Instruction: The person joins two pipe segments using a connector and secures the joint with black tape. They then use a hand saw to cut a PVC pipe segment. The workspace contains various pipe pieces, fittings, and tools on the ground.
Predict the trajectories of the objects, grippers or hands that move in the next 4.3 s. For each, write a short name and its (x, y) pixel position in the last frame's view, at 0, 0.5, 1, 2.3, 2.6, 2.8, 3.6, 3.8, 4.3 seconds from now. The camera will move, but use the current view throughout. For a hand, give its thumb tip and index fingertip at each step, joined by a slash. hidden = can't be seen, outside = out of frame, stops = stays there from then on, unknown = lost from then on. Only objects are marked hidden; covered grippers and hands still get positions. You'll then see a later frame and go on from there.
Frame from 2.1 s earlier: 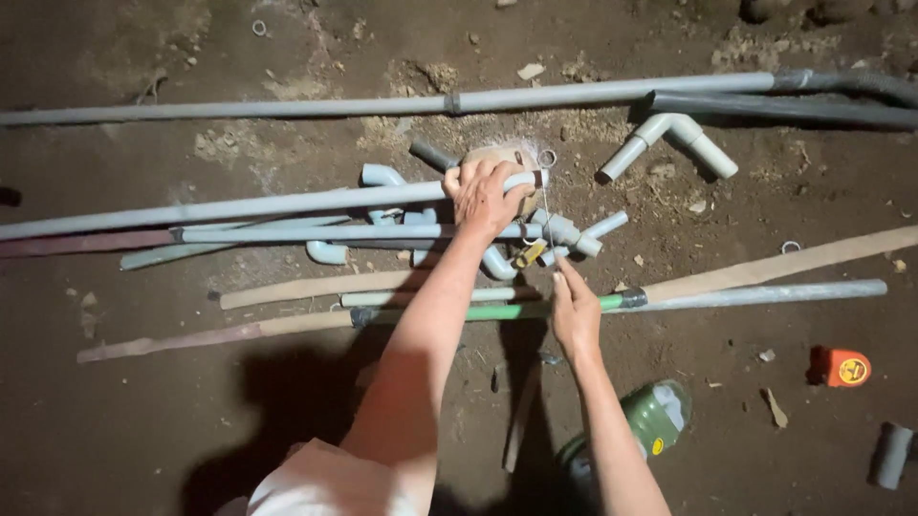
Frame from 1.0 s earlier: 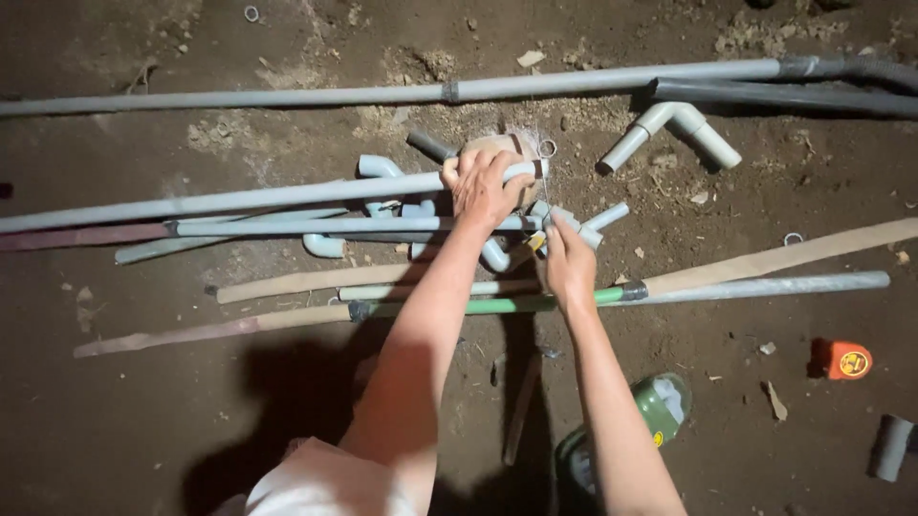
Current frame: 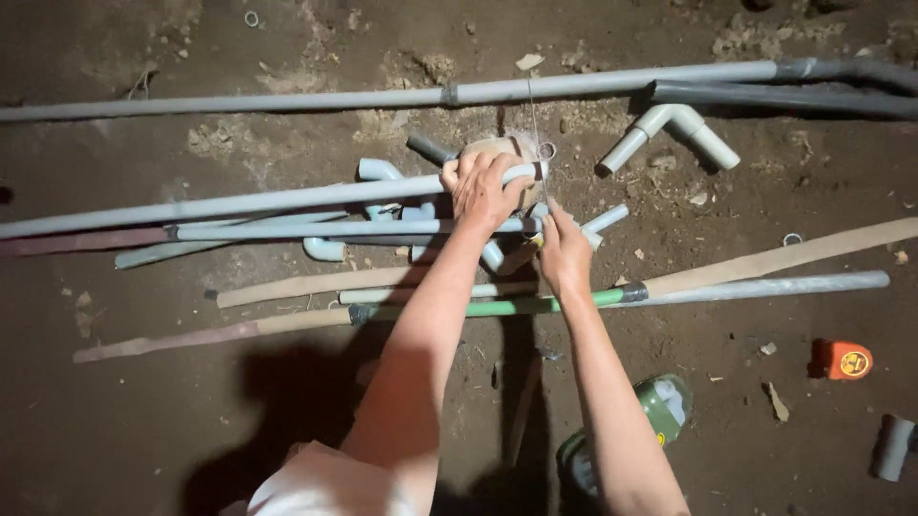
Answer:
thin hacksaw blade: (541, 163) (542, 159) (541, 156) (548, 202) (545, 209) (546, 186) (548, 218) (546, 192) (543, 161)
right hand: (547, 226)/(550, 208) (547, 218)/(550, 197) (545, 216)/(546, 196) (551, 246)/(552, 226) (550, 251)/(552, 229) (546, 231)/(549, 211) (554, 261)/(556, 240) (549, 244)/(552, 224) (545, 224)/(549, 209)

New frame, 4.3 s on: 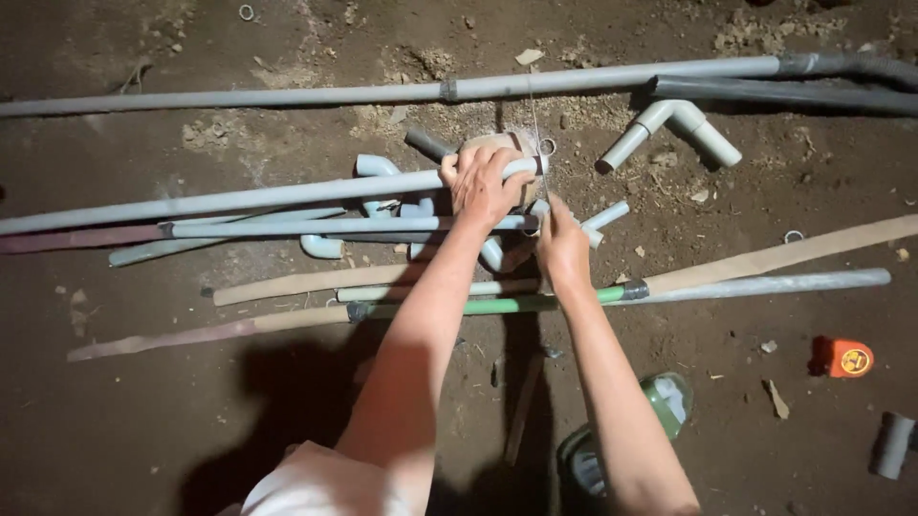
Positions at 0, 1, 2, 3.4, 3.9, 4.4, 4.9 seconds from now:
thin hacksaw blade: (541, 161) (538, 159) (541, 159) (542, 203) stops
right hand: (543, 224)/(546, 209) (547, 214)/(547, 193) (546, 215)/(548, 194) (548, 248)/(550, 230) (548, 246)/(550, 225) (548, 249)/(552, 230) (550, 253)/(553, 232)

